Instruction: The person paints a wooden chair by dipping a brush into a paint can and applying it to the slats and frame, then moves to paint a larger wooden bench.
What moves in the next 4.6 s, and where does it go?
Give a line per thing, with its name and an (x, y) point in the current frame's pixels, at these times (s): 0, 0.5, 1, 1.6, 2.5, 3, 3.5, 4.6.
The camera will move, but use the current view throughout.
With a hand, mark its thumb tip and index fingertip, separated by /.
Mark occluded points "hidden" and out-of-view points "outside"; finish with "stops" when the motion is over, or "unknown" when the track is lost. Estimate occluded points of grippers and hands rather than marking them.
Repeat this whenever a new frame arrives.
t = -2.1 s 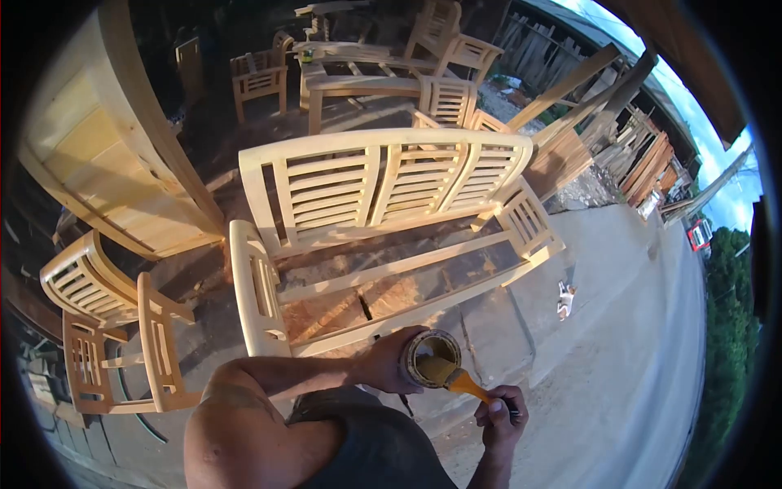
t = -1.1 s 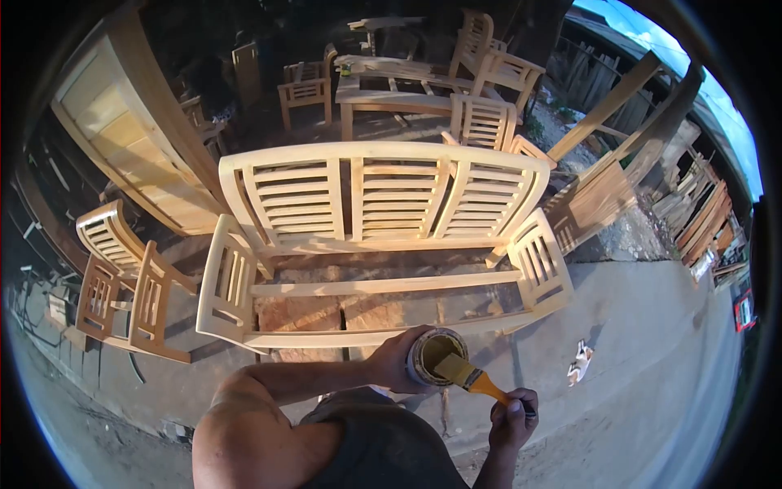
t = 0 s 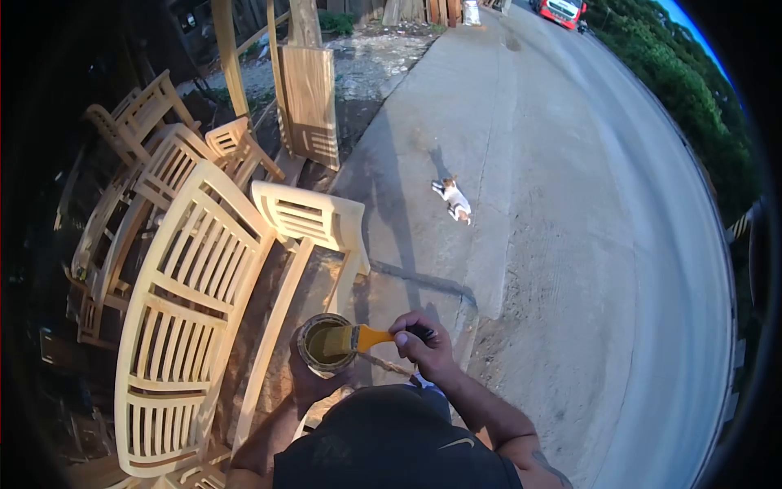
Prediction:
open paint can: (328, 342) (440, 220) (423, 146) (384, 121) (406, 113) (410, 110) (413, 110) (417, 110)
yellow-handled paintbrush: (365, 337) (491, 203) (453, 130) (398, 99) (408, 92) (413, 90) (415, 90) (419, 90)
left hand: (357, 370)/(318, 326) (462, 249)/(431, 201) (439, 165)/(408, 134) (404, 126)/(366, 121) (425, 114)/(392, 117) (429, 110)/(396, 114) (432, 112)/(400, 114) (436, 112)/(403, 114)
right hand: (396, 337)/(392, 330) (511, 201)/(504, 200) (474, 124)/(471, 128) (407, 87)/(405, 90) (410, 79)/(407, 82) (416, 77)/(414, 79) (418, 77)/(416, 79) (423, 78)/(421, 80)

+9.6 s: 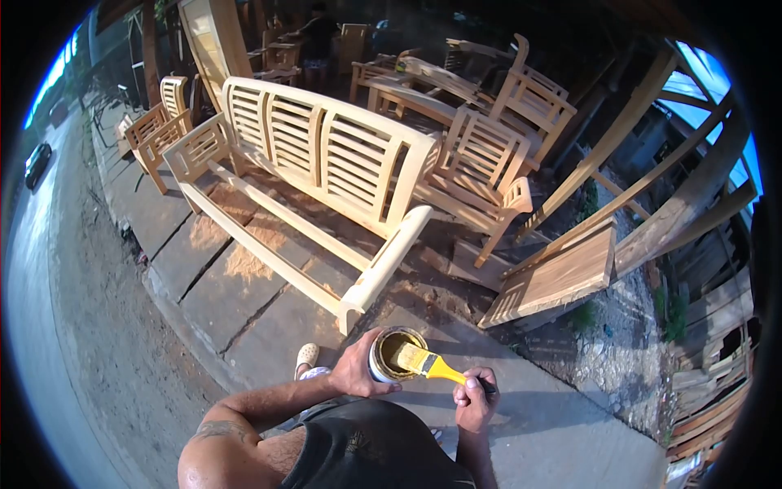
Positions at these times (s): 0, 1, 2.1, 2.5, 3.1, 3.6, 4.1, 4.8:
open paint can: (398, 353) (399, 354) (398, 355) (397, 356) (397, 356) (369, 340) (270, 282) (159, 230)
yellow-handled paintbrush: (439, 367) (440, 368) (439, 368) (438, 370) (437, 370) (411, 345) (291, 264) (165, 195)
right hand: (470, 380)/(469, 376) (470, 379)/(469, 376) (469, 381)/(468, 377) (468, 382)/(467, 379) (467, 381)/(466, 378) (444, 349)/(443, 347) (319, 256)/(323, 254) (174, 182)/(178, 178)

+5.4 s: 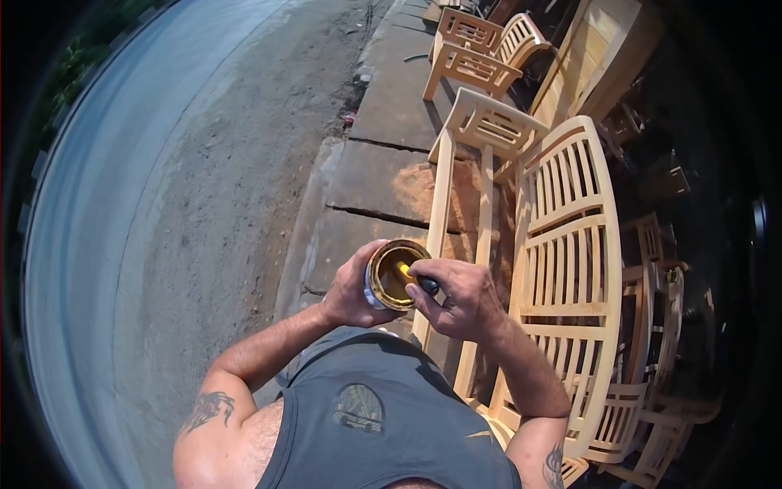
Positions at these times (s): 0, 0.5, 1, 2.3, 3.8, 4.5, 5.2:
open paint can: (398, 275) (365, 131) (363, 72) (414, 4) outside outside outside
yellow-handled paintbrush: (409, 273) (398, 112) (402, 59) (445, 16) outside outside outside
left hand: (402, 309)/(388, 240) (370, 159)/(358, 106) (365, 93)/(358, 52) (416, 13)/outside outside outside outside
right hand: (411, 288)/(415, 269) (421, 109)/(425, 109) (426, 51)/(427, 57) (459, 15)/(458, 16) (485, 0)/outside outside outside

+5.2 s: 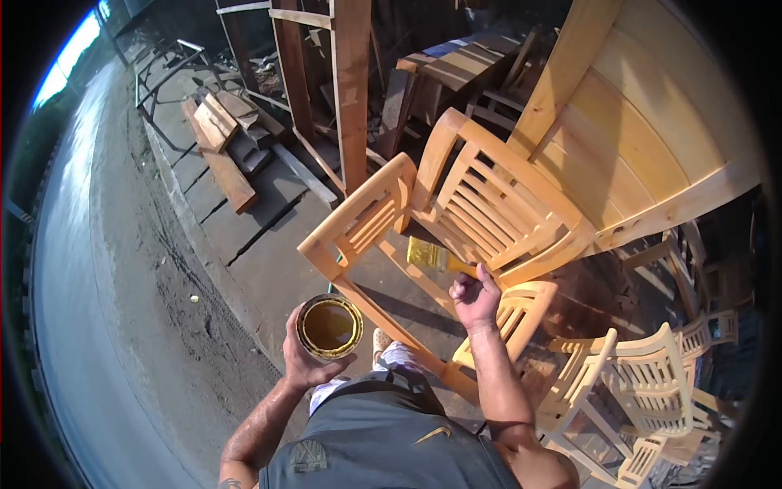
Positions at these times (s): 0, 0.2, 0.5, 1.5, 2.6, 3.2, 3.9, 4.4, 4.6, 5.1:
open paint can: (329, 328) (319, 293) (307, 234) (327, 169) (346, 172) (364, 170) (381, 172) (391, 175) (398, 176) (403, 179)
yellow-handled paintbrush: (452, 262) (454, 236) (460, 220) (466, 152) (522, 186) (488, 153) (536, 203) (544, 208) (549, 228) (557, 233)
left hand: (351, 358)/(308, 304) (341, 325)/(303, 269) (317, 267)/(299, 214) (330, 197)/(329, 154) (347, 203)/(354, 158) (364, 203)/(372, 159) (377, 209)/(390, 165) (387, 209)/(400, 166) (393, 212)/(406, 169) (397, 213)/(412, 171)
right hand: (483, 264)/(470, 264) (485, 247)/(474, 241) (487, 239)/(479, 230) (454, 161)/(463, 156) (518, 199)/(525, 193) (485, 163)/(489, 158) (531, 207)/(533, 210) (539, 212)/(543, 215) (546, 235)/(551, 236) (550, 239)/(554, 240)

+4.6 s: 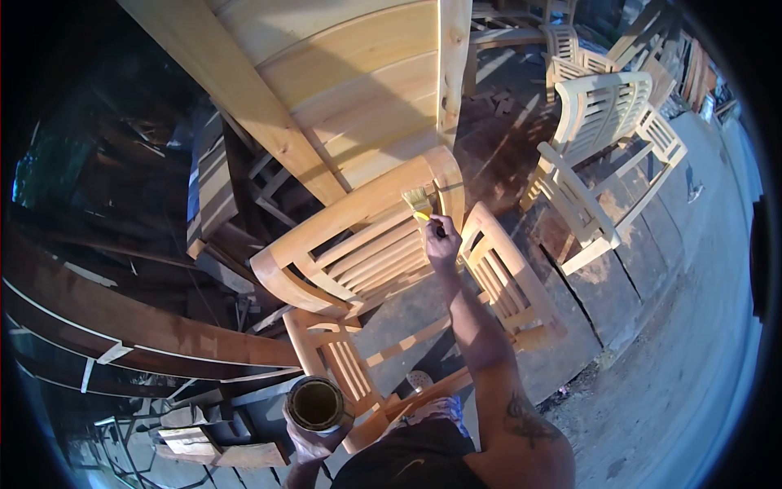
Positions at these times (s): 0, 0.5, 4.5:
yellow-handled paintbrush: (423, 215) (433, 210) (425, 138)
left hand: (353, 425)/(309, 393) (354, 419)/(313, 384) (347, 411)/(302, 379)
right hand: (429, 221)/(433, 217) (436, 221)/(439, 216) (420, 121)/(433, 114)

